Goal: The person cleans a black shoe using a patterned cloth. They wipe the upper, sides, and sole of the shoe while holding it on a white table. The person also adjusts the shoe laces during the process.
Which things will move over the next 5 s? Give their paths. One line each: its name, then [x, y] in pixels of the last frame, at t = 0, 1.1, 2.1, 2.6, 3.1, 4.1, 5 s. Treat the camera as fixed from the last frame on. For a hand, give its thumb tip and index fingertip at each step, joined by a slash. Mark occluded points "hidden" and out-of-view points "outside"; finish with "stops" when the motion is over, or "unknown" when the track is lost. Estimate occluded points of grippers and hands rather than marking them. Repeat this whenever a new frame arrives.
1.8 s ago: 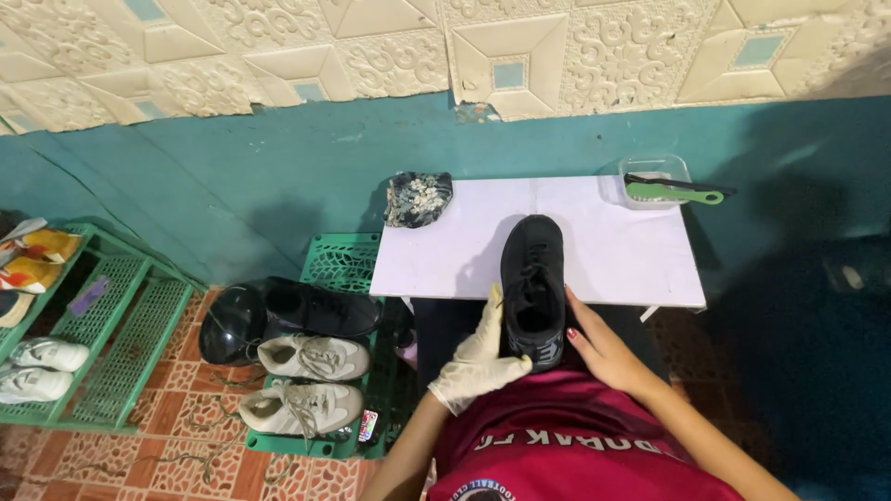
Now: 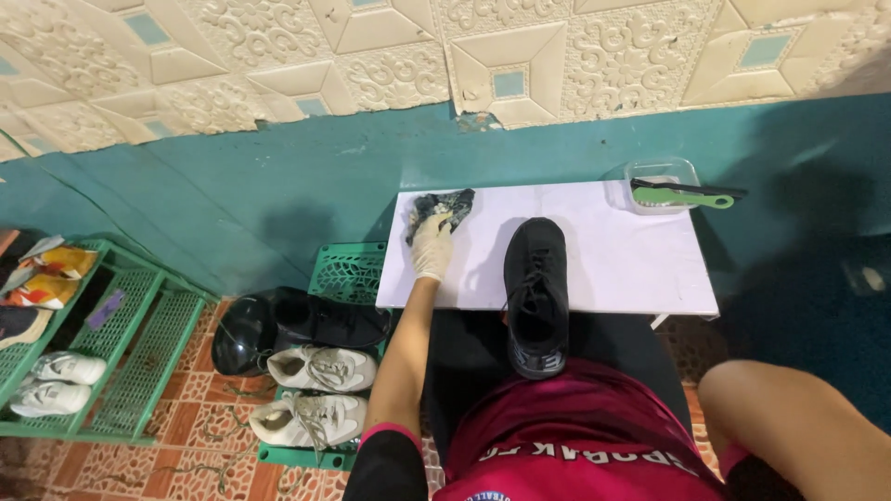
black lace-up shoe: [536, 295] [536, 282] [560, 285] [525, 304] [511, 298] [523, 300] [560, 283]
dark patterned cloth: [440, 210] [620, 229] [491, 328] [596, 237] [533, 269] [549, 277] [533, 320]
left hand: [448, 220]/[447, 211] [566, 339]/[537, 348] [468, 287]/[482, 285] [455, 294]/[467, 296] [508, 284]/[523, 281] [501, 309]/[501, 301] [478, 306]/[501, 311]

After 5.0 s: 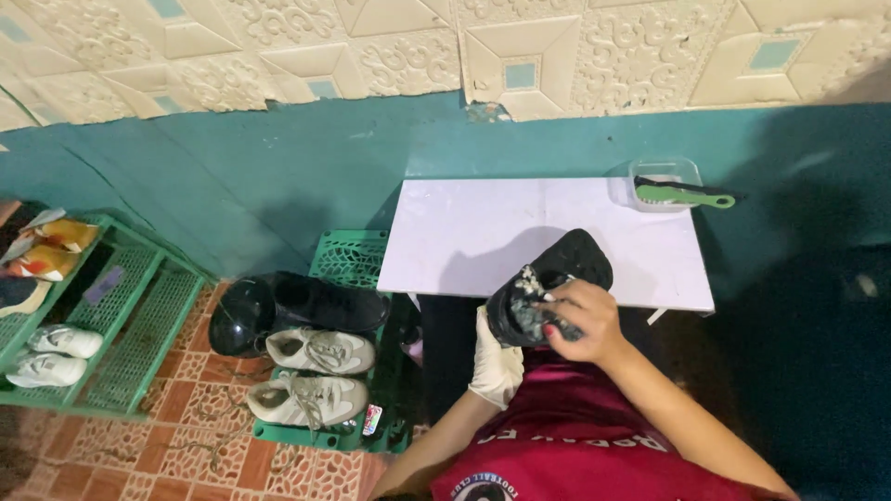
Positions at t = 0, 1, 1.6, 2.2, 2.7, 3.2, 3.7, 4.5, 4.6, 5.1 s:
black lace-up shoe: [560, 274] [504, 305] [403, 281] [434, 286] [516, 319] [545, 312] [544, 307] [545, 255] stops
dark patterned cloth: [533, 305] [622, 243] [483, 215] [636, 270] [592, 253] [626, 242] [651, 248] [530, 325] [533, 329] [559, 304]
left hand: [478, 292]/[501, 298] [435, 288]/[444, 295] [328, 296]/[334, 307] [357, 296]/[365, 301] [421, 287]/[442, 287] [459, 288]/[473, 305] [464, 309]/[462, 314] [521, 301]/[505, 295] [523, 295]/[505, 286] [534, 297]/[507, 262]
right hand: [542, 322]/[545, 309] [624, 233]/[629, 236] [476, 245]/[476, 216] [638, 300]/[629, 258] [611, 246]/[601, 237] [664, 230]/[645, 258] [658, 242]/[655, 246] [544, 347]/[530, 331] [539, 347]/[530, 323] [575, 309]/[560, 278]

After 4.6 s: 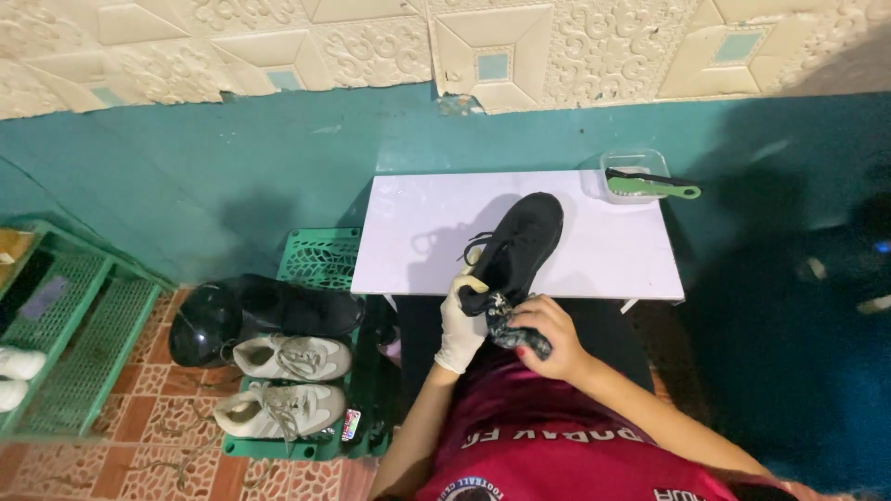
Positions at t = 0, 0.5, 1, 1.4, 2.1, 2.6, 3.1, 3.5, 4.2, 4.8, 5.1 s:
dark patterned cloth: [511, 327] [535, 301] [526, 306] [522, 312] [508, 329] [511, 324] [517, 318] [510, 324] [518, 323] stops
left hand: [500, 293]/[481, 284] [510, 295]/[482, 261] [527, 318]/[459, 293] [520, 319]/[483, 292] [516, 314]/[453, 271] [507, 318]/[459, 270] [507, 317]/[470, 267] [506, 316]/[466, 266] [510, 316]/[477, 267] stops
right hand: [518, 345]/[508, 321] [550, 305]/[536, 275] [517, 316]/[510, 300] [514, 319]/[515, 291] [503, 331]/[499, 321] [505, 327]/[498, 314] [506, 327]/[500, 310] [501, 331]/[493, 317] stops

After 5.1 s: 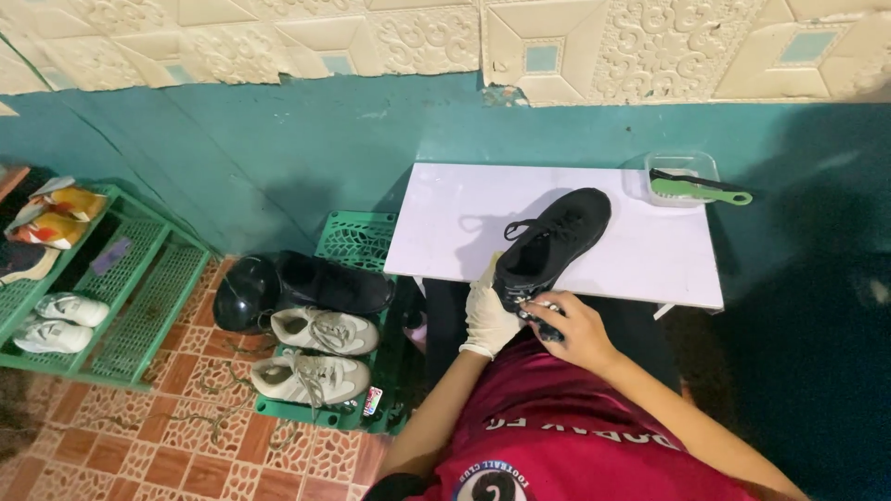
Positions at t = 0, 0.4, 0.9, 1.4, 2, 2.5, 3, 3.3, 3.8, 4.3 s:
dark patterned cloth: [543, 320] [549, 315] [549, 314] [552, 312] [545, 319] [558, 309] [567, 300] [565, 304] [556, 308] [547, 313]
left hand: [536, 305]/[508, 253] [543, 305]/[509, 253] [540, 300]/[517, 258] [538, 301]/[521, 265] [540, 305]/[519, 261] [541, 303]/[520, 265] [541, 307]/[517, 260] [541, 311]/[519, 260] [541, 307]/[519, 264] [540, 308]/[513, 257]
right hand: [531, 322]/[526, 308] [534, 318]/[532, 303] [534, 318]/[531, 302] [535, 318]/[533, 302] [534, 318]/[530, 302] [546, 308]/[545, 291] [555, 300]/[557, 283] [552, 303]/[552, 286] [541, 310]/[540, 294] [537, 316]/[533, 300]

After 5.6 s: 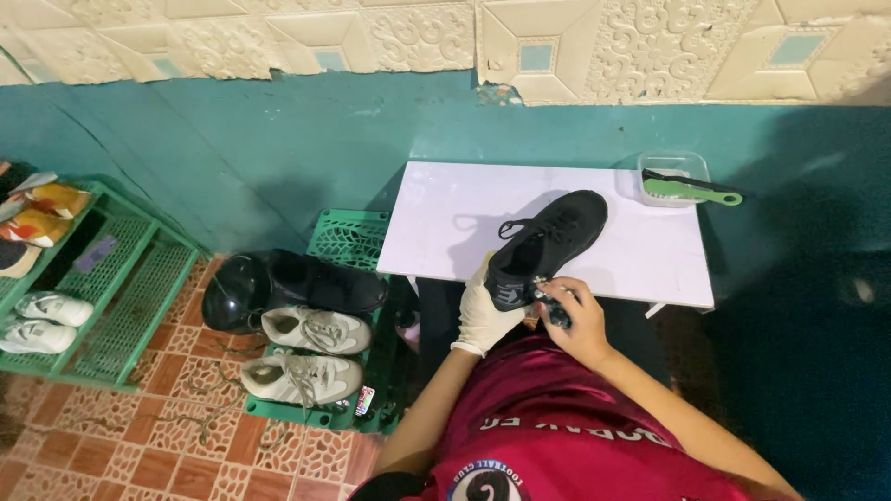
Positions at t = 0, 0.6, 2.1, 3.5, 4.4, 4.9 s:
dark patterned cloth: [553, 305] [546, 309] [557, 294] [606, 243] [620, 242] [615, 240]
right hand: [537, 308]/[535, 291] [536, 307]/[535, 292] [547, 295]/[549, 277] [598, 254]/[604, 222] [604, 251]/[626, 227] [604, 248]/[619, 217]

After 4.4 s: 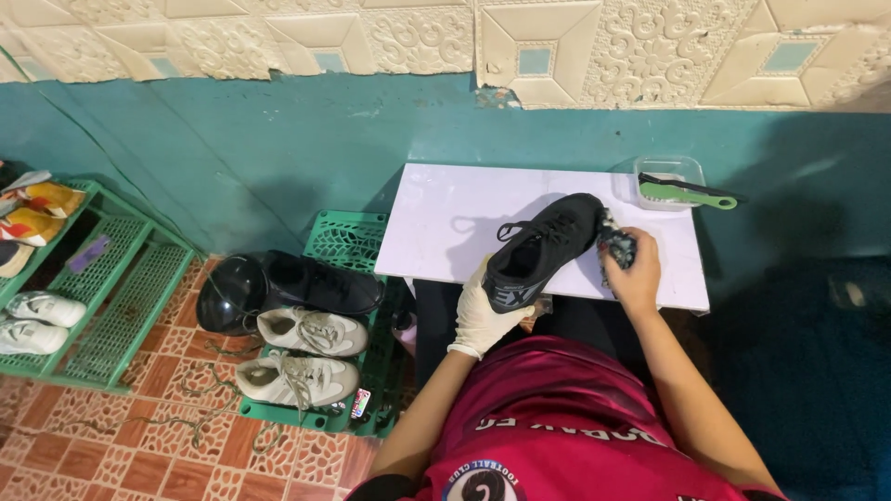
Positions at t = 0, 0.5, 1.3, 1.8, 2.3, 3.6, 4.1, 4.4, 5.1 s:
dark patterned cloth: [617, 244] [612, 241] [616, 226] stops
right hand: [601, 252]/[623, 229] [601, 249]/[616, 219] [615, 244]/[620, 206] stops

